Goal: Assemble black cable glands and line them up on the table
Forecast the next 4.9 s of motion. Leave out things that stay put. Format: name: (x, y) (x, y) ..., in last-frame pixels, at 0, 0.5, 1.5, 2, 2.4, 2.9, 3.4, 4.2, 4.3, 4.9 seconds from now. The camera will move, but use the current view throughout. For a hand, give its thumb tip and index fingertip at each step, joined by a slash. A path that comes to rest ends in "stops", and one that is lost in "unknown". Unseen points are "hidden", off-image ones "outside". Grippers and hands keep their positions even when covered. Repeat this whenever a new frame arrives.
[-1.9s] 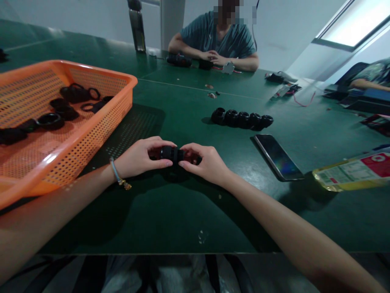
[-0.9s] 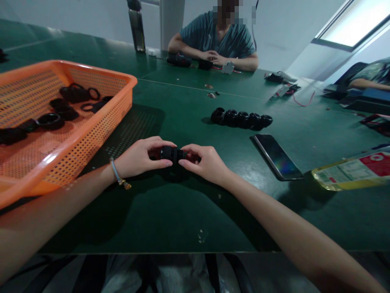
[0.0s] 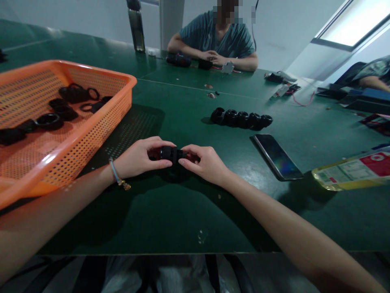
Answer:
right hand: (178, 162)/(178, 159) (177, 161)/(178, 159) (177, 160)/(179, 162) (177, 158)/(180, 162) (177, 158)/(181, 163) (177, 157)/(183, 165) (178, 155)/(181, 163) (178, 164)/(175, 153) stops

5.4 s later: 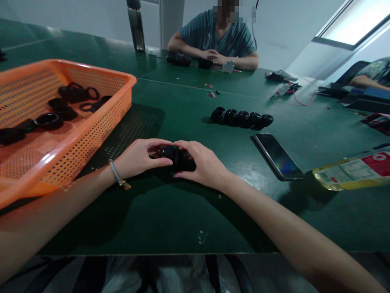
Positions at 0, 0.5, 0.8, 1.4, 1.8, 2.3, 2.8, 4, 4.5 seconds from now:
left hand: (174, 164)/(176, 148) (175, 166)/(178, 153) (175, 166)/(177, 154) (176, 166)/(176, 153) (179, 161)/(177, 164) (177, 161)/(176, 160) (176, 162)/(178, 157) (176, 161)/(175, 155) (181, 160)/(172, 162)

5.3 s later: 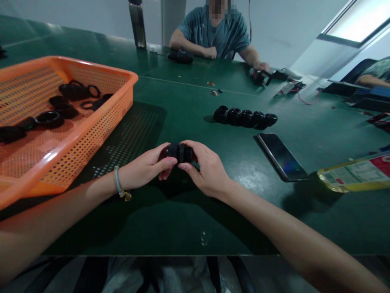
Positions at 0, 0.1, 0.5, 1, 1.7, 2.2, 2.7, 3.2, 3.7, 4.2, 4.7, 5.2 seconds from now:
left hand: (180, 160)/(173, 161) (180, 161)/(174, 161) (180, 161)/(176, 158) (180, 163)/(176, 154) (182, 152)/(169, 164) (184, 155)/(173, 163) (179, 156)/(172, 163) (178, 158)/(173, 157) (181, 162)/(174, 153) unknown
right hand: (178, 165)/(178, 148) (178, 164)/(178, 148) (178, 160)/(177, 150) (179, 160)/(177, 151) (176, 167)/(176, 147) (173, 167)/(174, 145) (176, 162)/(177, 148) (176, 160)/(177, 150) (176, 157)/(176, 151) (170, 175)/(169, 149) (169, 166)/(171, 149) (171, 160)/(173, 148)

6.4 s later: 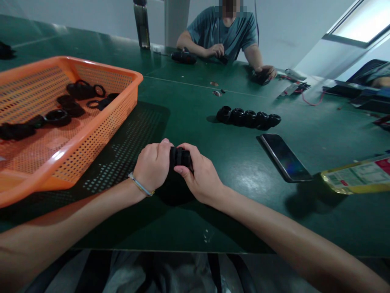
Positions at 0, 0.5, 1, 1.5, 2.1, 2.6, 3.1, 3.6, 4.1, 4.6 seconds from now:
left hand: (167, 139)/(176, 157) (171, 139)/(175, 156) (168, 137)/(170, 158) (167, 137)/(172, 160) (169, 138)/(174, 155) (175, 134)/(171, 163) (169, 138)/(171, 164) (169, 140)/(175, 158) (173, 136)/(172, 160) (170, 138)/(172, 162)
right hand: (173, 165)/(174, 152) (175, 166)/(176, 148) (174, 169)/(174, 150) (175, 162)/(177, 149) (175, 159)/(177, 150) (177, 172)/(176, 148) (176, 166)/(177, 151) (177, 159)/(178, 152) (179, 169)/(177, 147) (177, 160)/(179, 151)

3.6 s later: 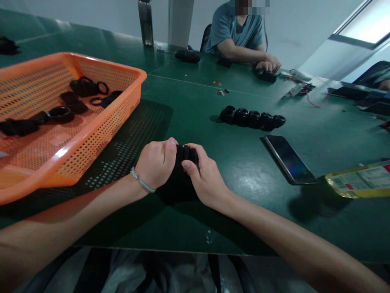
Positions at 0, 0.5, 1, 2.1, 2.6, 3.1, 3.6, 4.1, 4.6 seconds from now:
left hand: (173, 139)/(178, 157) (176, 135)/(175, 159) (174, 137)/(175, 161) (178, 134)/(180, 156) (173, 137)/(180, 151) (175, 141)/(179, 152) (180, 134)/(181, 153) (174, 133)/(181, 154) (176, 140)/(180, 152)
right hand: (180, 159)/(181, 151) (182, 169)/(181, 146) (181, 159)/(182, 150) (184, 161)/(183, 147) (180, 164)/(179, 147) (183, 156)/(181, 153) (183, 156)/(183, 146) (180, 160)/(180, 147) (185, 153)/(182, 151)

